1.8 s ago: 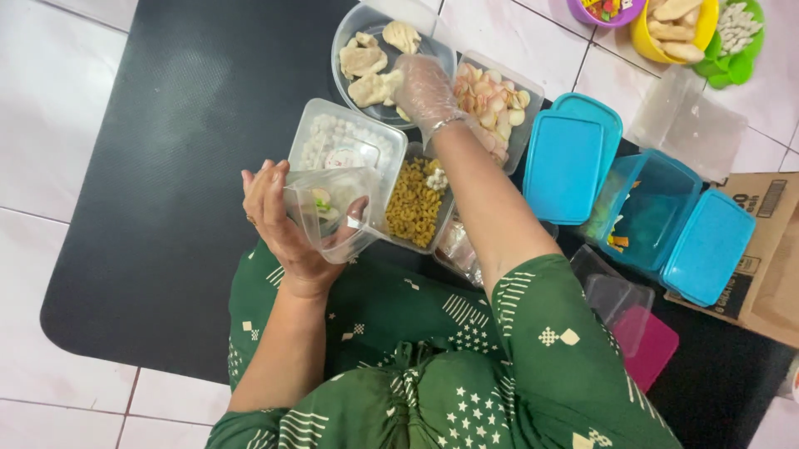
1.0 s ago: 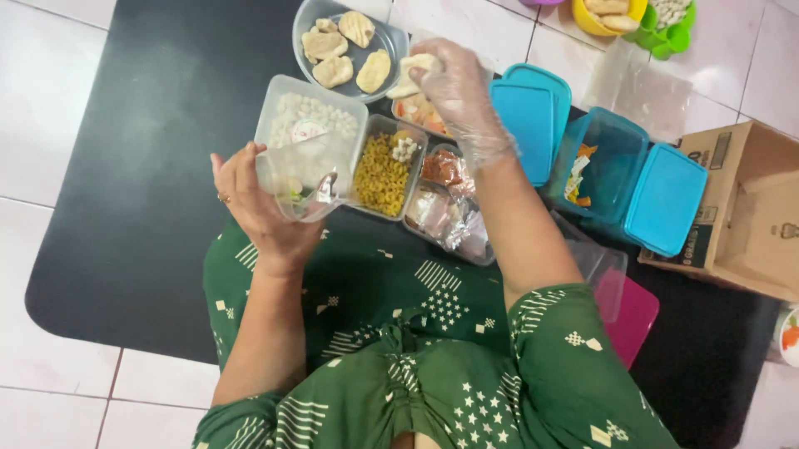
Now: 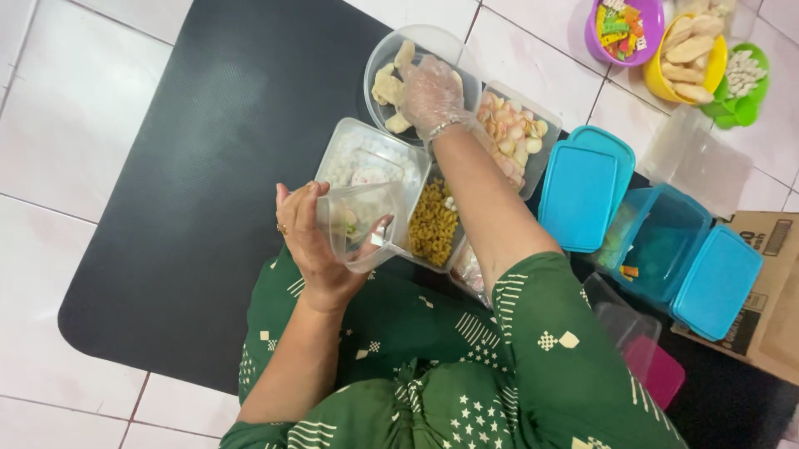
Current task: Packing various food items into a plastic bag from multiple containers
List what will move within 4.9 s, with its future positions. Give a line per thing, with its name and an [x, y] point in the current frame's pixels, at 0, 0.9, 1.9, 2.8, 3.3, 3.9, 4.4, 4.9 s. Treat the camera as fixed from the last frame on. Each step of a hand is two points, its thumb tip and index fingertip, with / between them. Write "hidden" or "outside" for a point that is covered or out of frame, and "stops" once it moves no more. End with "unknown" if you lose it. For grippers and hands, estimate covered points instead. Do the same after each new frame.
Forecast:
clear plastic bag: [362, 224] [425, 245] [462, 312] [450, 322] [466, 339] [531, 352] [544, 336] [537, 328]
large cream oval cracker: hidden [555, 230] hidden [435, 297] [471, 314] [529, 342] [551, 326] [542, 326]
left hand: [387, 218]/[315, 192] [449, 252]/[396, 211] [514, 335]/[548, 324] [510, 351]/[543, 339] [503, 416]/[551, 334] [507, 319]/[519, 299] [503, 294]/[509, 274] [512, 296]/[521, 267]
right hand: [406, 101]/[401, 64] [581, 247]/[601, 205] [494, 335]/[494, 320] [478, 333]/[473, 331] [477, 352]/[465, 332] [569, 383]/[554, 358] [590, 382]/[579, 344] [562, 362]/[560, 348]

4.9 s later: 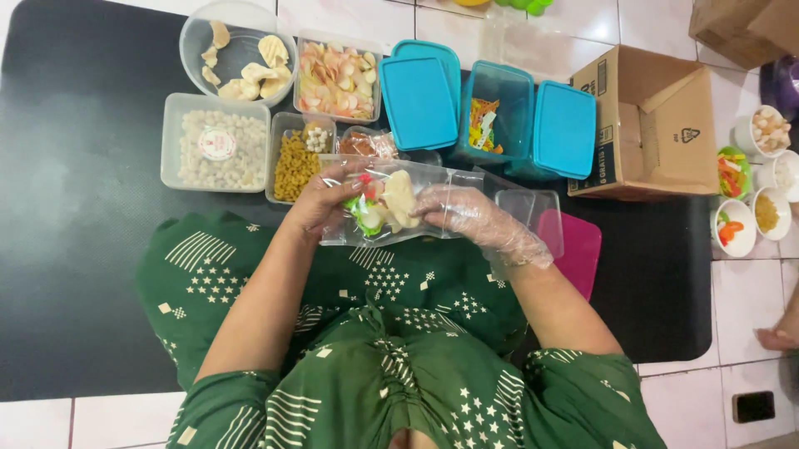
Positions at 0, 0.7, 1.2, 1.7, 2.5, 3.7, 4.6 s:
clear plastic bag: [397, 202] [395, 207] [398, 208] [396, 209] [385, 210] [393, 222] [396, 221]
large cream oval cracker: [399, 198] [393, 194] [403, 196] [396, 191] [395, 202] [404, 215] [405, 215]
left hand: [366, 184]/[370, 160] [367, 202]/[371, 175] [377, 200]/[377, 176] [382, 200]/[383, 180] [368, 199]/[371, 181] [381, 218]/[383, 198] [385, 216]/[386, 192]
right hand: [424, 219]/[417, 208] [423, 224]/[414, 190] [432, 232]/[422, 223] [415, 227]/[398, 209] [420, 222]/[418, 218] [419, 229]/[415, 232] [417, 227]/[409, 223]

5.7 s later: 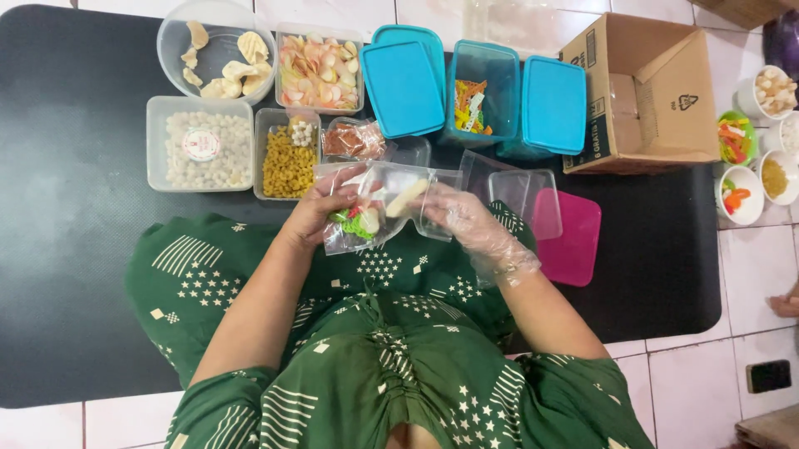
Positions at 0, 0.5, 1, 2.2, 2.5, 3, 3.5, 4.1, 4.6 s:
clear plastic bag: [385, 205] [394, 215] [393, 203] [373, 130] [379, 123] [389, 132] [382, 137] [378, 132] [371, 135]
large cream oval cracker: [407, 197] [405, 215] [403, 203] [413, 123] [418, 108] [408, 122] [381, 134] [387, 123] [378, 117]
left hand: [357, 200]/[365, 166] [366, 210]/[376, 179] [369, 202]/[379, 169] [344, 141]/[350, 130] [343, 122]/[348, 111] [353, 137]/[357, 119] [357, 141]/[358, 125] [357, 140]/[356, 115] [350, 147]/[351, 113]
right hand: [423, 213]/[409, 207] [428, 232]/[412, 202] [406, 202]/[408, 186] [412, 126]/[419, 107] [418, 104]/[434, 93] [420, 127]/[432, 113] [393, 139]/[388, 125] [404, 133]/[406, 116] [404, 108]/[403, 97]

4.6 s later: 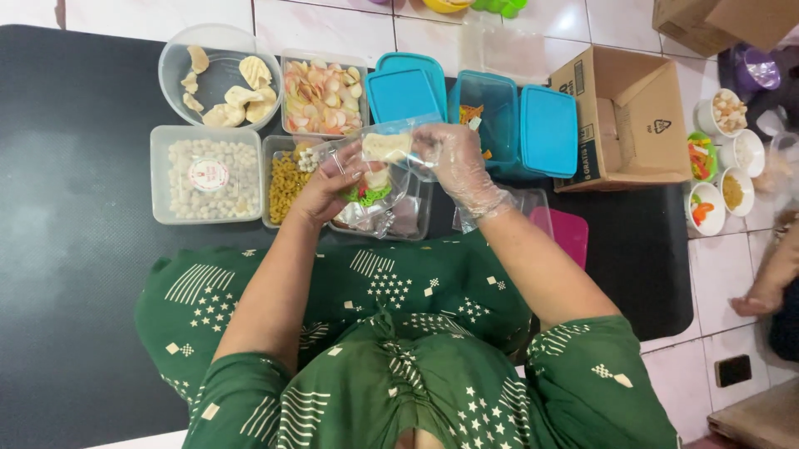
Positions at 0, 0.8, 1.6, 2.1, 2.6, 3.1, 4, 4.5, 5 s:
clear plastic bag: [381, 165] [372, 176] [384, 186] [374, 171] [352, 122] [323, 93] [343, 90] [363, 92] [371, 115]
large cream oval cracker: [387, 147] [369, 167] [377, 176] [362, 162] [328, 120] [286, 97] [309, 99] [343, 100] [359, 125]
blue rectangular lid: [404, 104] [404, 104] [404, 104] [404, 104] [404, 104] [410, 112] [430, 82] [404, 101] [401, 98]
left hand: [360, 177]/[360, 143] [334, 159]/[338, 139] [362, 181]/[360, 153] [347, 166]/[346, 138] [320, 143]/[325, 114] [277, 123]/[280, 92] [306, 135]/[304, 92] [309, 144]/[318, 91] [346, 156]/[345, 115]
right hand: [413, 139]/[412, 128] [401, 167]/[406, 153] [404, 186]/[397, 172] [393, 177]/[384, 160] [444, 92]/[435, 82] [410, 175]/[404, 154] [451, 120]/[448, 120] [408, 160]/[404, 137] [478, 81]/[468, 65]

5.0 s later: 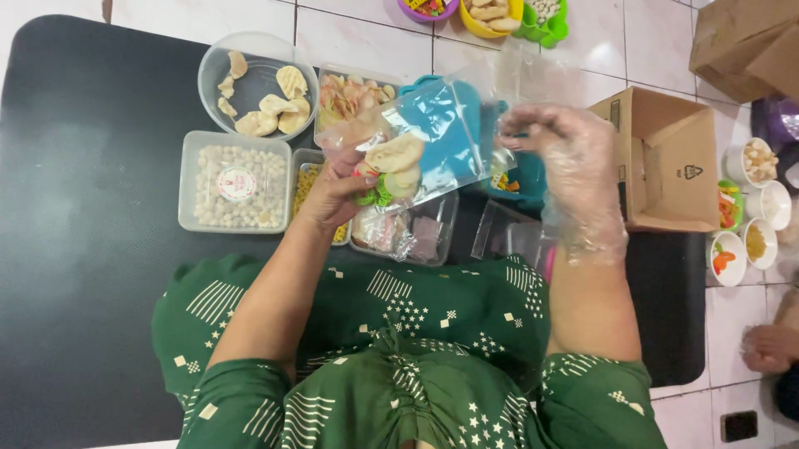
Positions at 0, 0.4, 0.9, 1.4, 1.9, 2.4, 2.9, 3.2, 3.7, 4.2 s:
clear plastic bag: [407, 145] [412, 155] [414, 171] [411, 173] [399, 175] [410, 172] [397, 142] [393, 142] [390, 140] [396, 146]
large cream oval cracker: [395, 153] [396, 163] [394, 175] [391, 170] [371, 155] [364, 155] [343, 136] [341, 137] [338, 136] [346, 143]
left hand: [377, 184]/[381, 142] [376, 190]/[380, 149] [379, 191]/[386, 155] [374, 183]/[384, 149] [387, 182]/[386, 158] [377, 176]/[384, 155] [350, 158]/[360, 136] [344, 155]/[354, 135] [339, 150]/[352, 135] [349, 156]/[360, 143]
right hand: [525, 130]/[518, 114] [503, 143]/[484, 126] [436, 188]/[420, 170] [431, 186]/[418, 172] [407, 189]/[383, 179] [424, 180]/[403, 175] [551, 136]/[542, 122] [497, 170]/[494, 144] [506, 153]/[493, 156] [523, 149]/[525, 141]

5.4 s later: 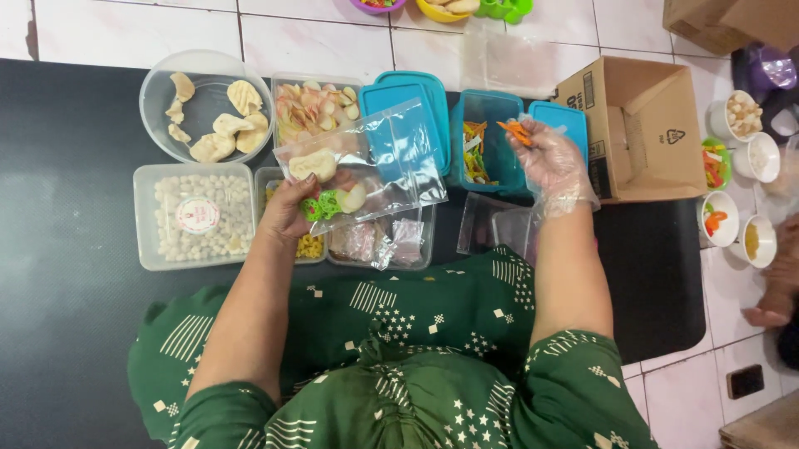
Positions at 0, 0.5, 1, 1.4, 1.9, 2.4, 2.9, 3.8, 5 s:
bunch of orange lattice crackers: [516, 132] [441, 138] [433, 137] [419, 149] [356, 169] [351, 183] [342, 191] [345, 187] [351, 191]
right hand: [527, 140]/[526, 125] [457, 136]/[447, 120] [453, 136]/[436, 121] [435, 145]/[419, 132] [443, 124]/[442, 121] [467, 93]/[464, 88] [463, 155]/[464, 153] [478, 138]/[478, 130] [482, 146]/[479, 149]

